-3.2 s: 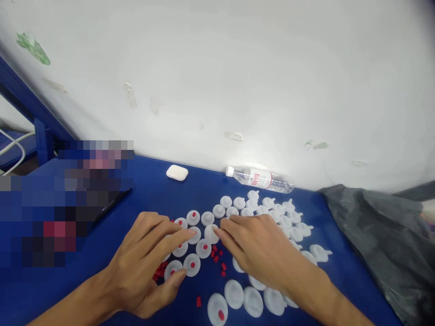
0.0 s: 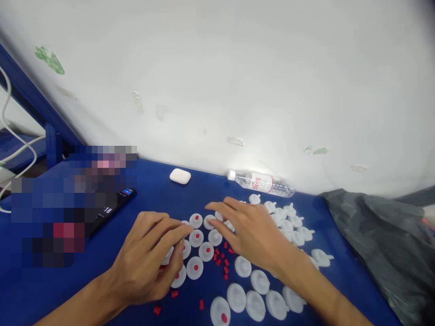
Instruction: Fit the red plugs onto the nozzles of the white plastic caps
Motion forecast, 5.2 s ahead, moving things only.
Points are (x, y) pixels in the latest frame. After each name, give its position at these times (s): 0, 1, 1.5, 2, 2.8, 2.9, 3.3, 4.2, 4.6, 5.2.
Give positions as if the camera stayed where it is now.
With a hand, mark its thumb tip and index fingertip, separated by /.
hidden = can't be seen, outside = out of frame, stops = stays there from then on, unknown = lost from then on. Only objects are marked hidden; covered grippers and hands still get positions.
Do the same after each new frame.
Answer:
white plastic nozzle cap: (196, 220) (185, 280) (180, 254) (192, 235) (209, 229) (208, 228) (209, 221) stops
white plastic nozzle cap: (209, 222) (209, 222) (209, 222) hidden hidden hidden (207, 211) (202, 201) stops
white plastic nozzle cap: (196, 238) (196, 238) (196, 238) (196, 238) (196, 238) (196, 238) (196, 238) (190, 232) (190, 261) (178, 239)
left hand: (175, 237)/(190, 233) (188, 265)/(191, 266) (185, 248)/(188, 241) (192, 238)/(192, 217) (175, 225)/(185, 224) (175, 224)/(186, 223) (175, 221)/(185, 220) (179, 241)/(187, 220) (191, 258)/(196, 251) (181, 237)/(182, 233)
right hand: (212, 217)/(209, 210) (214, 268)/(217, 280) (233, 265)/(240, 260) unknown

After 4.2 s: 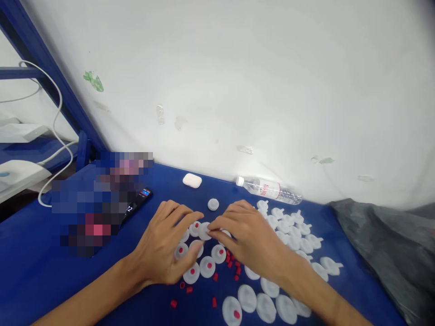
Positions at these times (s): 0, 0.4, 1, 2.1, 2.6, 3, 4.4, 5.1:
white plastic nozzle cap: (205, 231) (206, 257) (194, 236) (209, 218) stops
white plastic nozzle cap: (219, 254) (219, 254) (219, 254) (219, 254) (205, 266) (184, 268) (215, 234) (215, 234)
white plastic nozzle cap: (207, 267) (207, 267) (207, 267) (207, 267) (207, 267) (207, 267) (205, 268) (192, 254)
left hand: (197, 237)/(204, 219) (206, 254)/(211, 247) (198, 234)/(199, 230) (186, 225)/(199, 220) (214, 269)/(215, 247) (190, 258)/(187, 267) (186, 231)/(201, 226) unknown
right hand: (209, 232)/(209, 235) (226, 248)/(218, 255) (245, 237)/(241, 238) (209, 232)/(223, 239) (224, 252)/(226, 274) (257, 226)/(258, 250) (206, 269)/(218, 275) (250, 231)/(247, 253)

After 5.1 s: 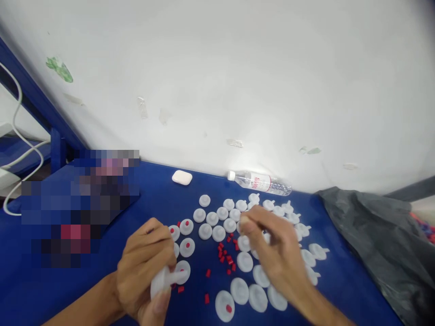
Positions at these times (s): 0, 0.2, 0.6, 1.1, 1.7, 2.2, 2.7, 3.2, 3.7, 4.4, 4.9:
white plastic nozzle cap: (180, 255) (175, 252) (197, 247) (204, 253) stops
white plastic nozzle cap: (182, 272) (182, 272) (182, 272) (182, 272) (189, 258) (193, 303) (158, 287) (196, 263) (201, 259) (194, 270) (194, 270)
white plastic nozzle cap: (187, 247) (187, 247) (187, 247) (187, 247) (187, 247) (187, 247) (187, 247) (187, 247) (187, 247) (184, 249) (191, 261)
right hand: (237, 228)/(236, 250) (238, 237)/(238, 244) (223, 254)/(219, 240) (213, 248)/(208, 256) (198, 259)/(196, 261) (215, 280)/(213, 284) (252, 273)/(233, 274) (244, 257)/(231, 248) (223, 265)/(206, 264) (176, 254)/(191, 248) (202, 242)/(221, 266)

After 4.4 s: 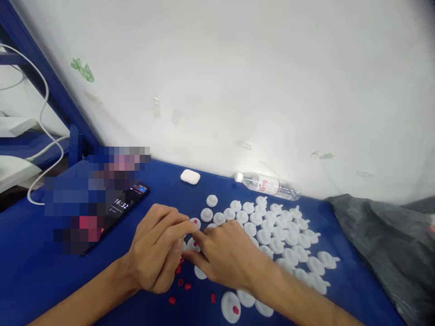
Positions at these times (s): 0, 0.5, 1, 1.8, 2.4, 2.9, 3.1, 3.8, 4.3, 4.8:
white plastic nozzle cap: (194, 245) (203, 258) (189, 262) (209, 243) (198, 246) stops
white plastic nozzle cap: (195, 224) (195, 224) (195, 224) (195, 224) (195, 224) (194, 220) (195, 233) (185, 233) (199, 225) (197, 220)
left hand: (174, 237)/(196, 231) (211, 252)/(207, 242) (194, 260)/(201, 264) (190, 253)/(204, 225) (176, 240)/(197, 223) (201, 235)/(198, 208) (199, 230)/(199, 219) (193, 234)/(192, 232) (201, 227)/(201, 209) (170, 218)/(183, 197)
right hand: (186, 250)/(199, 245) (214, 240)/(232, 265) (253, 231)/(259, 257) (218, 239)/(216, 244) (196, 223)/(206, 225) (202, 210)/(214, 230) (203, 222)/(222, 242) (245, 226)/(242, 235) (215, 230)/(205, 219) (202, 216)/(202, 216)

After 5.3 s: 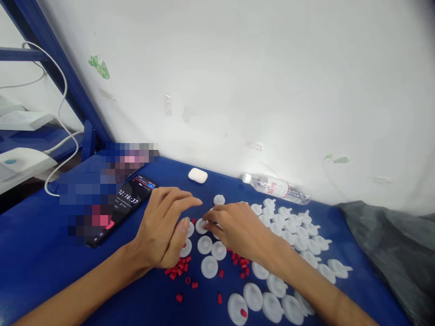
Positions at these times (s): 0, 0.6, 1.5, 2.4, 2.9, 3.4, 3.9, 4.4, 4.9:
white plastic nozzle cap: (189, 229) (194, 218) (213, 267) (222, 214) (235, 202) (230, 201) stops
white plastic nozzle cap: (186, 247) (186, 247) (186, 247) (186, 247) (186, 247) (186, 247) (190, 224) (212, 239) (203, 212)
left hand: (183, 218)/(199, 205) (192, 223)/(202, 201) (216, 260)/(220, 260) (212, 231)/(217, 209) (188, 211)/(201, 208) (188, 212)/(202, 208) (192, 224)/(203, 207) (214, 236)/(219, 234) (203, 210)/(212, 208)
right hand: (205, 224)/(204, 222) (202, 219)/(198, 221) (247, 249)/(229, 258) (232, 215)/(238, 227) (233, 192)/(245, 202) (223, 198)/(237, 207) (197, 226)/(201, 232) (218, 231)/(234, 252) (264, 250)/(256, 247)

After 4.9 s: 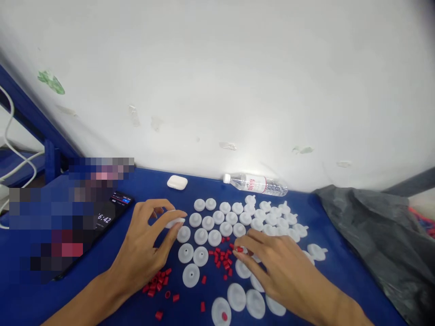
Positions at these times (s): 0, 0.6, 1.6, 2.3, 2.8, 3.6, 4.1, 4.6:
left hand: (175, 221)/(185, 216) (184, 216)/(184, 212) (163, 202)/(173, 205) (163, 209)/(174, 191) (168, 220)/(173, 191) (158, 204)/(175, 192) (161, 205)/(175, 192) (162, 214)/(169, 186)
right hand: (241, 250)/(235, 247) (294, 215)/(288, 214) (304, 205)/(288, 203) (311, 205)/(291, 199) unknown

